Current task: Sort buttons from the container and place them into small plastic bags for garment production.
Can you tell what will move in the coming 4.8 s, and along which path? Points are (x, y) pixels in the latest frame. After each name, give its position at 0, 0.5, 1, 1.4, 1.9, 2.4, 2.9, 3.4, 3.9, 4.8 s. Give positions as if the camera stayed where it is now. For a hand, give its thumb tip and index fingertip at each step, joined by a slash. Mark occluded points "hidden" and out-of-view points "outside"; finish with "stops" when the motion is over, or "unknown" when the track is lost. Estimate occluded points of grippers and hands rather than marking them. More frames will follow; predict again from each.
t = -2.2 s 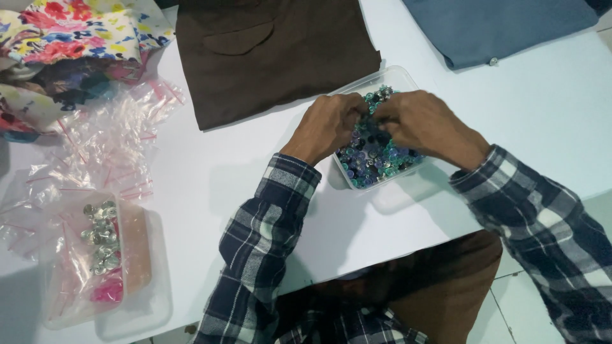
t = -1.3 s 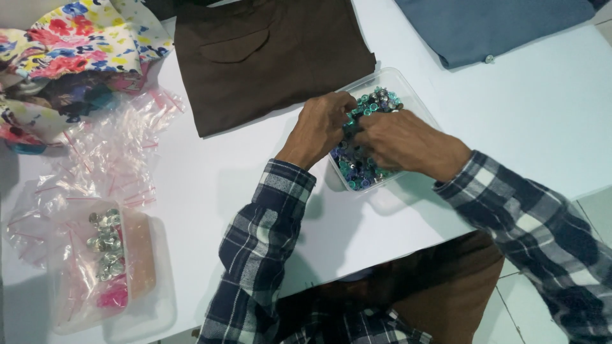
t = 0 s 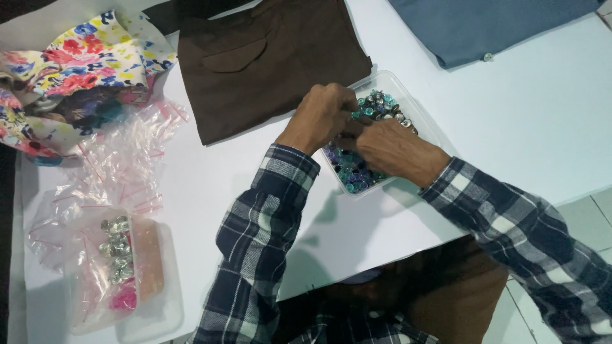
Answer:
left hand: (347, 115)/(355, 110) (362, 116)/(367, 116) (331, 109)/(337, 114) (344, 119)/(355, 105) (329, 105)/(336, 93) (331, 109)/(341, 97) (331, 106)/(337, 92) (330, 104)/(334, 89) (326, 99)/(330, 84) (324, 98)/(327, 84)
right hand: (366, 156)/(370, 153) (387, 142)/(391, 137) (347, 132)/(349, 135) (362, 115)/(353, 109) (351, 126)/(343, 119) (379, 126)/(373, 127) (370, 126)/(360, 123) (362, 130)/(351, 126) (339, 139)/(339, 139) (375, 113)/(370, 112)

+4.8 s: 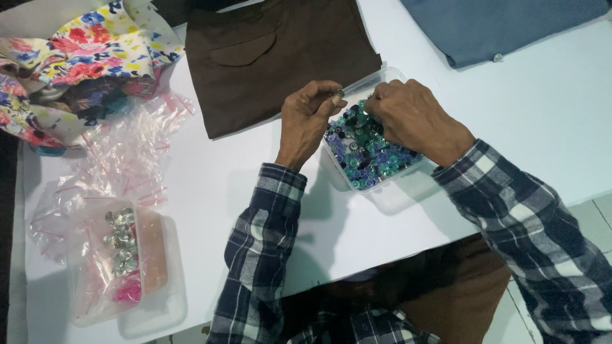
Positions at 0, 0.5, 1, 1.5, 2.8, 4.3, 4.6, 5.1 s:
left hand: (338, 99)/(342, 85) (340, 97)/(342, 84) (348, 99)/(353, 83) (277, 213)/(204, 214) (270, 231)/(266, 225) (199, 242)/(194, 226) (194, 226)/(153, 207) (183, 217)/(128, 206)
right hand: (387, 115)/(381, 114) (365, 114)/(359, 113) (362, 97)/(359, 89) (307, 204)/(295, 190) (284, 227)/(280, 221) (233, 238)/(226, 230) (157, 203)/(147, 199) (151, 201)/(151, 195)

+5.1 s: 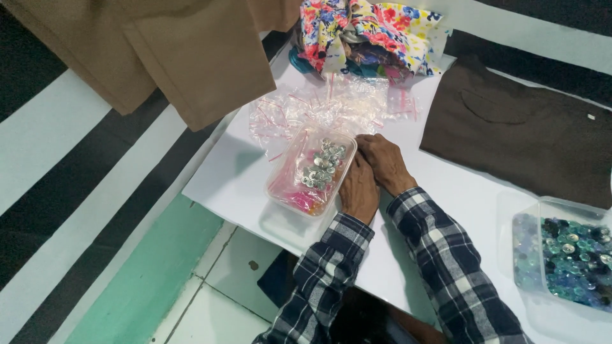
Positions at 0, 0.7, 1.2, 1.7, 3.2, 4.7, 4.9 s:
small clear zip bag: (361, 137) (403, 139) (497, 222) (510, 239) (507, 242) (509, 229) (501, 235)
left hand: (373, 181)/(354, 144) (404, 177)/(382, 149) (477, 221)/(477, 209) (493, 247)/(485, 240) (505, 258)/(518, 264) (497, 247)/(477, 210) (487, 253)/(505, 235)
right hand: (354, 151)/(351, 146) (423, 130)/(415, 142) (517, 214)/(501, 231) (525, 240)/(539, 227) (522, 269)/(538, 242) (521, 245)/(512, 240) (504, 245)/(494, 239)

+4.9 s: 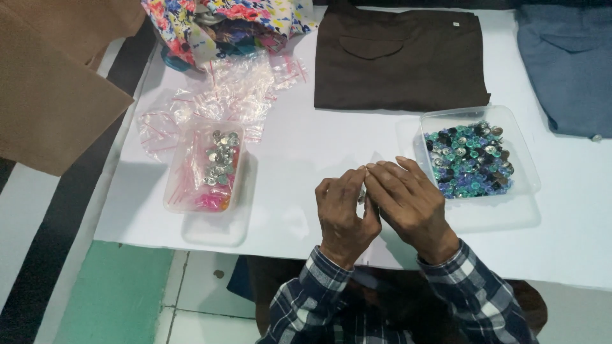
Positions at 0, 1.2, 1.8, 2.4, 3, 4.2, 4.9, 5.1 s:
small clear zip bag: (366, 168) (381, 173) (390, 188) (382, 190) (357, 172) (345, 169) stops
silver metal button: hidden hidden hidden hidden (362, 199) (366, 190) (347, 158) hidden
left hand: (366, 188)/(368, 168) (367, 186)/(369, 183) (385, 204)/(397, 186) (369, 197)/(377, 190) (349, 175)/(352, 168) (334, 166)/(339, 167) (339, 164)/(345, 166) (339, 165)/(345, 165)
right hand: (369, 177)/(360, 175) (385, 179)/(390, 174) (402, 193)/(392, 193) (403, 190)/(389, 187) (373, 175)/(363, 173) (372, 192)/(364, 187) (363, 165)/(350, 162) (363, 166)/(348, 161)

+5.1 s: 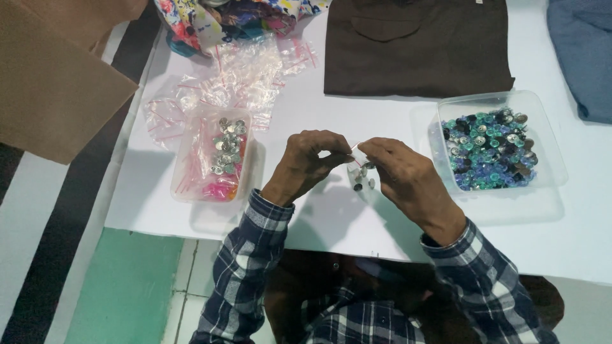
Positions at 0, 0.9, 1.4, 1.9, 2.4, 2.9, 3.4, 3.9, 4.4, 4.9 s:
small clear zip bag: (357, 162) (351, 157) (353, 158) (352, 155) (354, 157) (353, 156) (349, 155) (356, 156) (347, 154) (351, 156)
silver metal button: (366, 166) (366, 166) (366, 166) (366, 166) (366, 166) (366, 166) (366, 166) (366, 166) (366, 166) (378, 156)
silver metal button: (364, 173) (364, 173) (364, 173) (364, 173) (364, 173) (364, 173) (366, 173) (369, 153) hidden hidden
silver metal button: (371, 183) (371, 183) (371, 183) (369, 182) (383, 164) (367, 147) hidden hidden hidden hidden
silver metal button: (369, 165) (369, 163) (357, 151) hidden hidden hidden hidden hidden hidden hidden
left hand: (349, 156)/(356, 156) (339, 155)/(344, 153) (344, 155)/(349, 156) (341, 153)/(345, 152) (341, 154)/(347, 152) (340, 153)/(345, 150) (336, 152)/(340, 149) (343, 153)/(349, 152) (336, 150)/(338, 148) (340, 152)/(342, 150)
right hand: (375, 157)/(359, 152) (376, 165)/(369, 160) (366, 154)/(357, 149) (372, 182)/(368, 173) (390, 170)/(383, 159) (374, 148)/(366, 144) (376, 177)/(364, 171) (375, 154)/(370, 145) (377, 163)/(373, 154) (381, 157)/(378, 149)

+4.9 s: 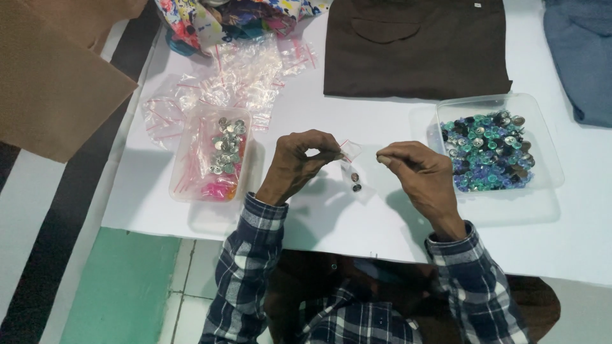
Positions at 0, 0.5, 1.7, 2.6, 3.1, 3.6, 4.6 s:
small clear zip bag: (351, 158) (349, 161) (347, 158) (345, 161) (351, 165) (354, 171) (290, 173)
silver metal button: (357, 188) (357, 188) (357, 188) (371, 167) (347, 160) hidden hidden
silver metal button: (355, 178) (355, 178) (367, 152) hidden hidden hidden hidden
silver metal button: (380, 158) (347, 153) hidden hidden hidden hidden hidden
left hand: (340, 153)/(343, 152) (343, 155)/(347, 153) (335, 153)/(339, 150) (333, 153)/(335, 151) (341, 160)/(342, 156) (359, 170)/(355, 133) (279, 164)/(280, 159)
right hand: (381, 159)/(378, 152) (357, 152)/(353, 148) (373, 152)/(367, 147) (375, 170)/(372, 163) (364, 167)/(357, 140) (348, 179)/(356, 176) (305, 192)/(300, 168)

